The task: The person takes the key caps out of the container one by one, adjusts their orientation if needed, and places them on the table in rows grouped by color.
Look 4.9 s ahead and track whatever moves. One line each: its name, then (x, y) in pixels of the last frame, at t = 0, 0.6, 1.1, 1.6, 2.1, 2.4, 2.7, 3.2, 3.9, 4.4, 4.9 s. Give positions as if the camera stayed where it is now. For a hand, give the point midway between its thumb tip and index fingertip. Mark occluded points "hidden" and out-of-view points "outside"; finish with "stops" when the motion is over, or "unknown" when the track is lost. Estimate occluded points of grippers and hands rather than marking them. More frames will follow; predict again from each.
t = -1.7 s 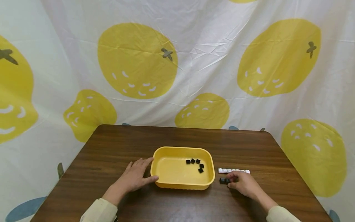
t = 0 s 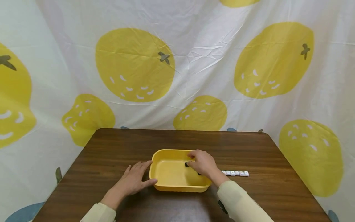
black key cap: (186, 165) (186, 165) (187, 164) (184, 161) (187, 160) (195, 157) (205, 160) (213, 168) (234, 181) (232, 183) (230, 183)
right hand: (189, 157) (187, 158) (189, 162) (184, 159) (186, 158) (193, 157) (203, 157) (211, 164) (231, 177) (230, 180) (229, 180)

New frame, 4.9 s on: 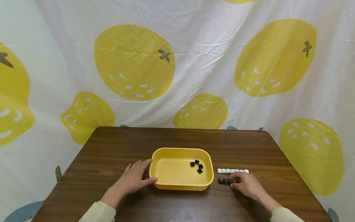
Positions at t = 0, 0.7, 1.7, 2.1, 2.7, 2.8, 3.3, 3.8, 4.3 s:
black key cap: (192, 164) (192, 164) (192, 164) (192, 164) (192, 164) (191, 164) (189, 160) (191, 158) (206, 160)
right hand: (229, 179) (227, 173) (199, 158) (194, 158) (194, 160) (194, 160) (188, 158) (191, 156) (207, 158)

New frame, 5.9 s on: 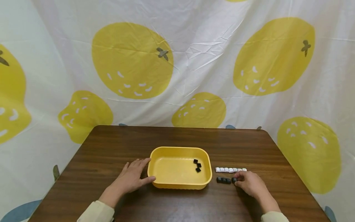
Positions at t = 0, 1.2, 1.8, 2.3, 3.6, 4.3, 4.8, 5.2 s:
black key cap: (198, 170) (198, 170) (198, 170) (198, 170) (197, 170) (195, 166) (197, 162) (205, 160)
right hand: (233, 177) (231, 171) (218, 163) (203, 161) (200, 165) (194, 163) (197, 160) (204, 158)

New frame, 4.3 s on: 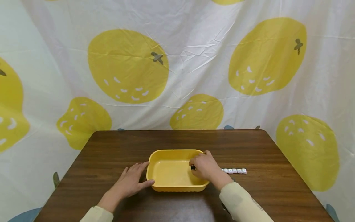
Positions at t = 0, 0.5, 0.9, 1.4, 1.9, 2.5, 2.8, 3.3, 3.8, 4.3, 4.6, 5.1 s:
black key cap: (193, 168) (195, 163) (203, 161) (216, 162) (233, 170) (239, 181) (239, 182) (237, 181) (237, 182) hidden hidden hidden
right hand: (193, 165) (195, 162) (202, 159) (214, 160) (231, 167) (238, 177) (239, 179) (236, 175) (219, 161) (200, 160) (198, 162) (198, 163)

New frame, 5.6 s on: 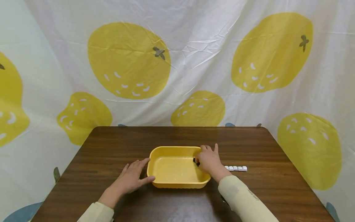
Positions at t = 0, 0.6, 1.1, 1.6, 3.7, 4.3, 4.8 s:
black key cap: (198, 163) (198, 164) (197, 162) (195, 155) (238, 166) (244, 178) (242, 179)
right hand: (199, 161) (199, 160) (197, 160) (195, 153) (236, 163) (243, 175) (241, 176)

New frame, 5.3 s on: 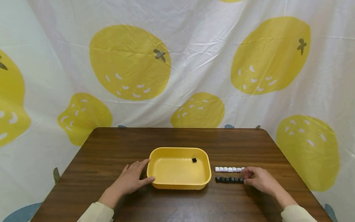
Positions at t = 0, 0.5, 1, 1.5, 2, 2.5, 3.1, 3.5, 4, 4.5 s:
black key cap: (194, 160) (194, 160) (194, 160) (194, 160) (196, 161) (194, 160) (195, 150) (203, 149) (214, 152) (225, 158)
right hand: (240, 174) (225, 158) (200, 155) (194, 156) (195, 159) (194, 158) (195, 148) (202, 147) (212, 149) (224, 156)

